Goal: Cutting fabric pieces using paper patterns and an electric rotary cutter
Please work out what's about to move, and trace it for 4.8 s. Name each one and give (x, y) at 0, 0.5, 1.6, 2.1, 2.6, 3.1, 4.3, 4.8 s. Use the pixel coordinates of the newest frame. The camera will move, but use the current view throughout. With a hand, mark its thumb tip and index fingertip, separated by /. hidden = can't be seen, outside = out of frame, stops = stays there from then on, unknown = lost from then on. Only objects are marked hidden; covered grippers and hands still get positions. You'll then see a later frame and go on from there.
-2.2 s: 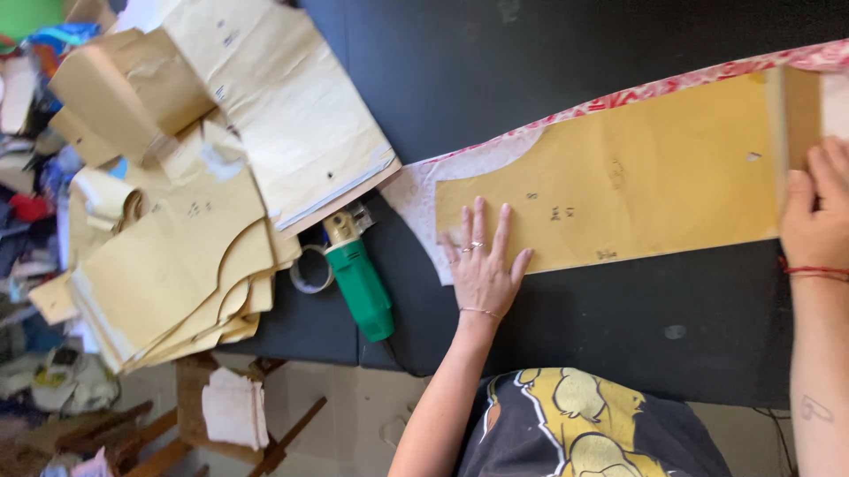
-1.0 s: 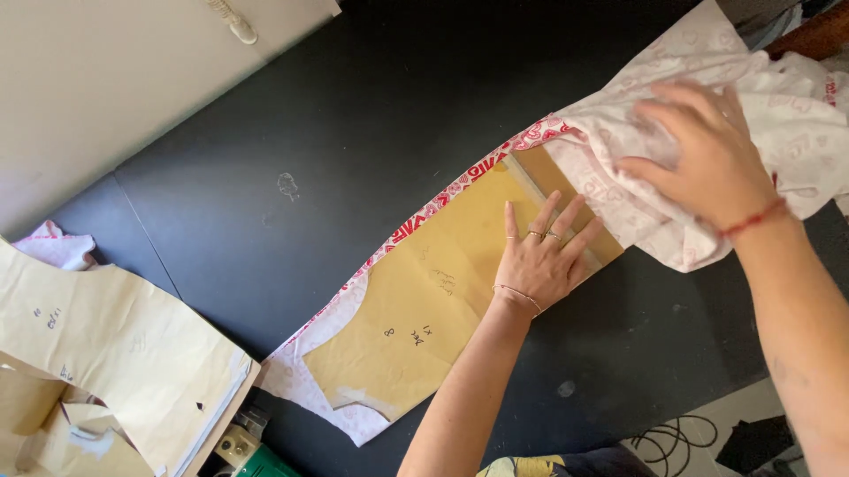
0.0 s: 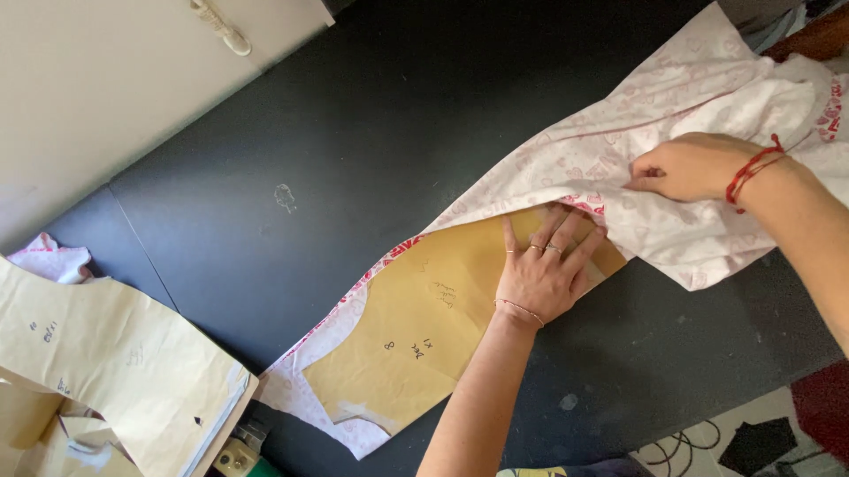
pink heart-print fabric: (630, 179) (633, 177) (661, 176) (643, 164) (643, 164) (612, 171) (602, 165) (602, 165)
left hand: (587, 261)/(605, 227) (585, 260)/(602, 225) (590, 262)/(588, 210) (588, 263)/(592, 211) (592, 261)/(580, 203) (588, 261)/(579, 205) (507, 315)/(476, 276) (398, 406)/(346, 383)
right hand: (627, 188)/(662, 201) (649, 204)/(688, 183) (671, 244)/(669, 247) (718, 259)/(697, 244) (594, 234)/(586, 208) (635, 157)/(635, 114) (512, 205)/(500, 172) unknown

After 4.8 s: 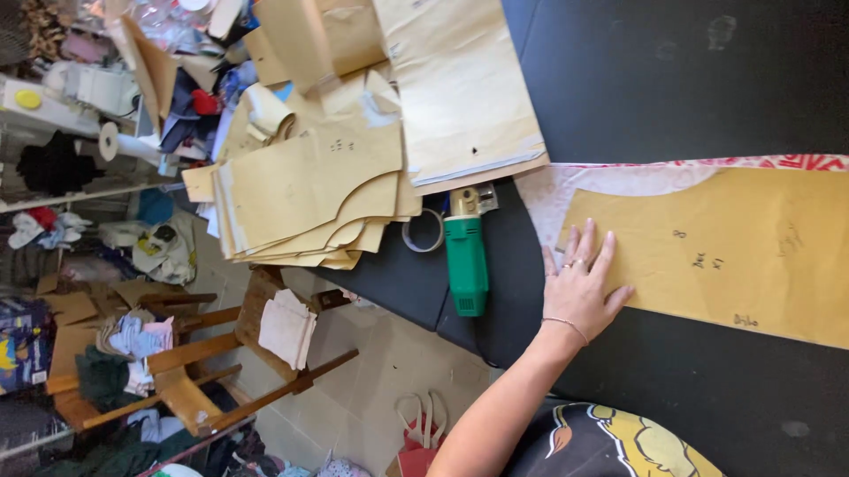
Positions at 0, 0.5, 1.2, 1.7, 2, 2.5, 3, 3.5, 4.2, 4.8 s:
blue pen: hidden hidden (453, 263) outside outside outside outside (607, 198) (765, 166) (577, 181)
left hand: (629, 290)/(615, 235) (449, 215)/(436, 205) (426, 304)/(416, 307) outside outside outside (660, 261)/(658, 233) (657, 273)/(638, 232) (659, 275)/(637, 222) (640, 266)/(633, 232)

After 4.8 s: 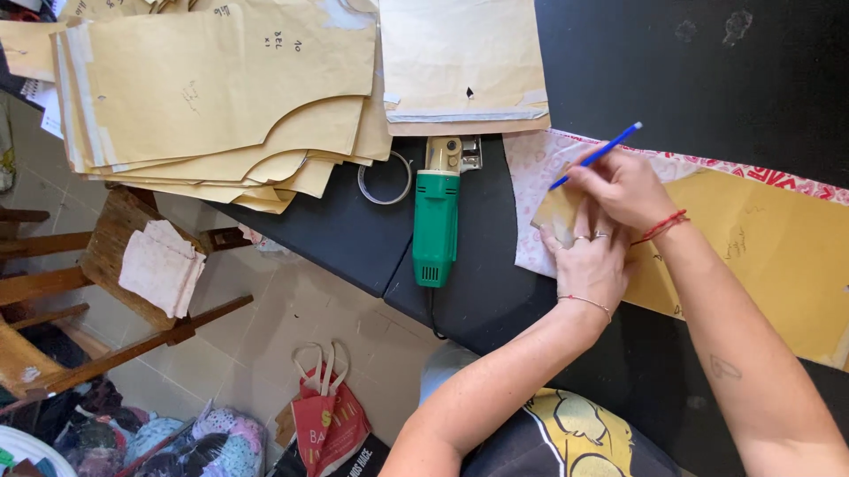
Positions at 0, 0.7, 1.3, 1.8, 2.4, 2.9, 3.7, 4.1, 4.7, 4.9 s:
tan paper pattern marked 8 Esp: hidden hidden hidden hidden hidden (248, 57) (372, 75) (538, 169) (708, 265) (712, 262)
blue pen: (596, 155) (586, 245) (621, 322) (500, 231) (364, 129) (342, 107) (445, 176) (586, 179) (712, 182) (710, 181)
tan paper pattern marked 10 Del: (212, 82) (212, 82) (212, 82) (212, 82) (189, 26) (195, 45) (181, 41) (221, 81) stops
left hand: (626, 254)/(630, 220) (545, 213)/(555, 218) (531, 234)/(562, 218) (275, 150)/(264, 131) (184, 117)/(162, 100) (212, 126)/(180, 93) (200, 124)/(185, 76) (302, 162)/(314, 166) (606, 377)/(628, 305) (602, 370)/(627, 302)
right hand: (568, 173)/(567, 167) (562, 243)/(560, 234) (599, 306)/(592, 290) (533, 233)/(533, 216) (331, 127)/(346, 119) (317, 105)/(325, 97) (423, 131)/(422, 177) unknown

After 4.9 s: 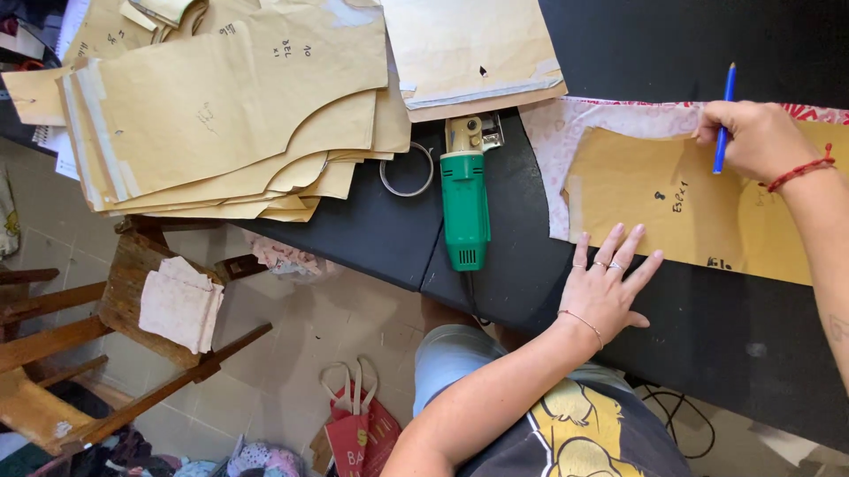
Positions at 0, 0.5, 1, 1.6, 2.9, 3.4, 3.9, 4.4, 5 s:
tan paper pattern marked 8 Esp: (736, 205) (743, 192) (743, 192) (743, 192) outside outside outside hidden hidden
blue pen: (724, 119) (609, 189) (582, 161) (760, 264) (738, 301) stops
left hand: (644, 328)/(660, 253) (640, 319)/(660, 248) (642, 314)/(658, 249) (580, 191)/(583, 164) unknown
right hand: (711, 144)/(711, 134) (586, 213)/(583, 210) (562, 192)/(564, 182) (732, 278)/(767, 262) outside outside outside outside (446, 253)/(487, 216)

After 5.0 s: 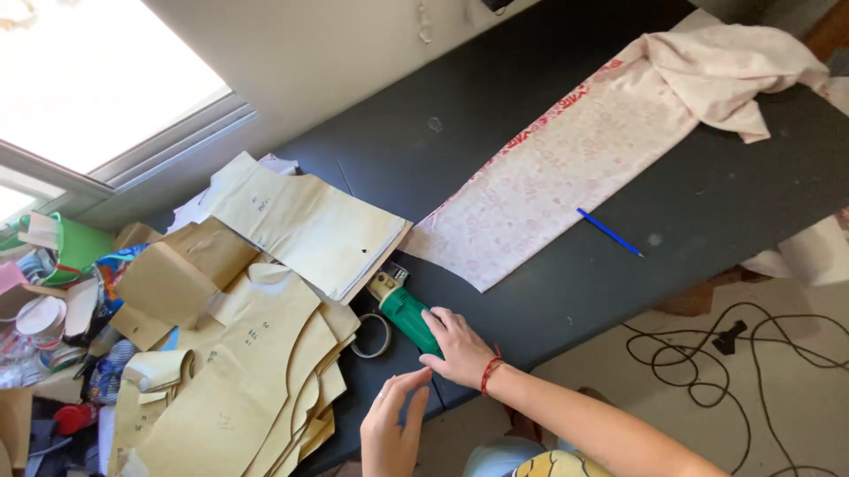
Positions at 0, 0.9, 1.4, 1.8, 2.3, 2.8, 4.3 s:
green electric rotary cutter: (409, 315) (657, 276) (774, 218) (776, 186) (765, 163) (748, 147) (653, 80)
left hand: (423, 389)/(430, 375) (480, 283)/(482, 280) (522, 248)/(520, 250) (521, 244)/(497, 232) (514, 246)/(489, 234) stops
right hand: (423, 358)/(424, 314) (665, 287)/(646, 253) (772, 234)/(771, 206) (771, 200)/(762, 182) (738, 163)/(742, 162) (723, 149)/(726, 146) (629, 79)/(641, 82)

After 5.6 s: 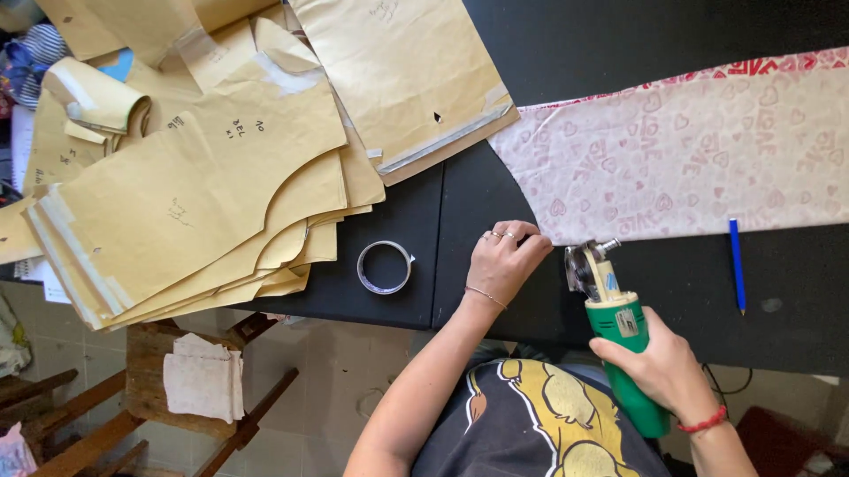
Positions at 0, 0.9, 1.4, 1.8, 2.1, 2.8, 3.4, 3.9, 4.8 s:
pink heart-print fabric: (690, 159) (690, 159) (690, 159) (690, 159) (690, 159) (690, 159) (690, 159) (690, 159) (719, 162)
green electric rotary cutter: (621, 338) (603, 270) (559, 282) (548, 251) (547, 204) (618, 243) (660, 346) (834, 367) outside
triangular pink fabric scrap: hidden hidden hidden hidden (516, 146) (483, 219) (258, 352) hidden hidden
left hand: (550, 236)/(538, 245) (535, 233)/(531, 242) (501, 212)/(521, 199) (504, 223)/(522, 198) (503, 225)/(519, 199) (466, 292)/(487, 292) (266, 358)/(256, 350) (558, 250)/(570, 226) (712, 202)/(695, 201)
right hand: (596, 344)/(622, 339) (581, 273)/(595, 248) (548, 279)/(570, 279) (540, 242)/(552, 246) (540, 196)/(544, 204) (615, 236)/(612, 232) (616, 287)/(601, 298) (780, 347)/(835, 353) (847, 235)/(766, 207)

